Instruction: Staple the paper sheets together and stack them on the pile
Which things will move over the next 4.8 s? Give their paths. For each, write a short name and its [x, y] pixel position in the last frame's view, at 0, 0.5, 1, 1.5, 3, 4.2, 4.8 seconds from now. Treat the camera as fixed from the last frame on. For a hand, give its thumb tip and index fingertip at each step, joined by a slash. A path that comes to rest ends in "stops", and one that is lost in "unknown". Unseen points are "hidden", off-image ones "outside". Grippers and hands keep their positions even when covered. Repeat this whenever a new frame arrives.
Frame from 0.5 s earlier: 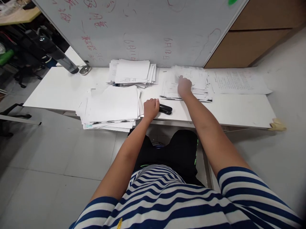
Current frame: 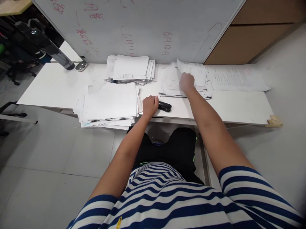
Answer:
paper sheets with printed tables: [189, 71] [189, 72] [189, 72] [190, 73] [202, 103] [190, 120] [182, 125]
left hand: [157, 97]/[157, 102] [157, 97]/[157, 102] [156, 97]/[157, 102] [156, 96]/[157, 102] [189, 111]/[188, 107] [178, 117]/[175, 111] [163, 107]/[163, 100]

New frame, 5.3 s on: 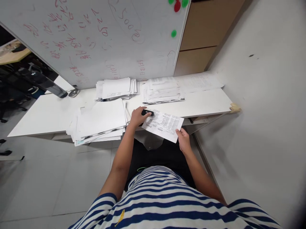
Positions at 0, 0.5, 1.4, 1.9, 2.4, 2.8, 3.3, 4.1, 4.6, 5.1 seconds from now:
paper sheets with printed tables: [163, 125] [164, 125] [175, 123] [175, 120] [133, 96] [121, 87] [117, 90] [91, 72] [117, 90] [117, 91]
left hand: [149, 112]/[147, 108] [158, 103]/[156, 108] [143, 105]/[142, 112] [151, 113]/[147, 108] [153, 115]/[149, 110] [153, 114]/[147, 111] [153, 114]/[148, 108] [154, 114]/[147, 111] stops
right hand: [175, 129]/[174, 126] [176, 129]/[174, 128] [188, 129]/[186, 129] [186, 128]/[185, 128] [145, 94]/[147, 99] [131, 89]/[133, 84] [121, 97]/[116, 85] [104, 69]/[97, 70] [129, 89]/[125, 88] [137, 81]/[140, 76]

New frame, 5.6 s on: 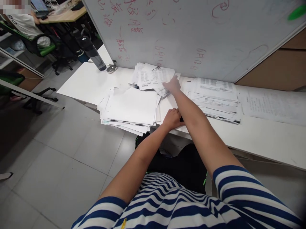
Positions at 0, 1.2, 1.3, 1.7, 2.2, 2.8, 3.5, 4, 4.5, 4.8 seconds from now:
right hand: [163, 83]/[173, 77] [169, 85]/[172, 81] unknown

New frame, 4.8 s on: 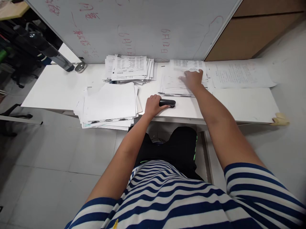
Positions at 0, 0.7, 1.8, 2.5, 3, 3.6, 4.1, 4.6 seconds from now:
white paper sheets with dark smudges: [188, 69] [194, 50] [205, 93] [191, 104] [202, 126] [189, 122] [183, 119] [190, 119]
left hand: [169, 106]/[161, 101] [167, 104]/[160, 98] [189, 97]/[188, 96] [187, 116]/[184, 114] [172, 107]/[169, 96] [165, 106]/[164, 100] [171, 97]/[168, 95] [181, 96]/[178, 89]
right hand: [179, 75]/[185, 77] [199, 63]/[192, 71] [209, 103]/[210, 96] [199, 122]/[197, 120] [204, 138]/[205, 134] [198, 132]/[197, 129] [195, 126]/[192, 125] unknown

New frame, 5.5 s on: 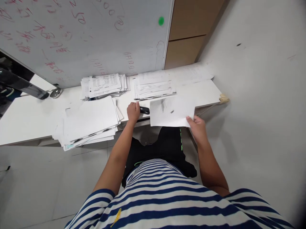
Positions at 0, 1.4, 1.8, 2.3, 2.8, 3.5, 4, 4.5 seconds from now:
white paper sheets with dark smudges: [172, 111] [101, 86] stops
white paper sheets with faint handwriting: hidden [151, 80] [151, 80] [154, 79] [151, 77] [144, 69] [164, 57] [159, 88]
left hand: [137, 103]/[140, 108] [139, 106]/[141, 109] [139, 104]/[140, 108] [138, 104]/[140, 109] [138, 104]/[140, 109] [138, 104]/[139, 109] [131, 102]/[133, 104] [148, 87]/[147, 86]
right hand: [188, 117]/[186, 116] [114, 85]/[116, 85] [141, 87]/[142, 85] [147, 84]/[151, 80] [150, 80]/[153, 82] [153, 73]/[153, 78] [180, 67]/[172, 74] unknown

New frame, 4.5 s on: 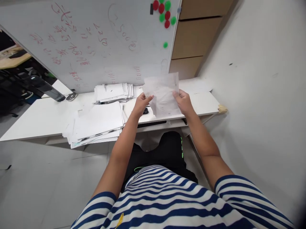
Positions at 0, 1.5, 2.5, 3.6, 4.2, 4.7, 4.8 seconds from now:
white paper sheets with faint handwriting: [162, 94] [159, 102] [163, 120] [157, 122] [162, 120] [171, 119] [171, 119]
left hand: [152, 93]/[151, 93] [155, 108]/[153, 108] [143, 115]/[142, 111] [149, 106]/[147, 111] [138, 108]/[139, 114] stops

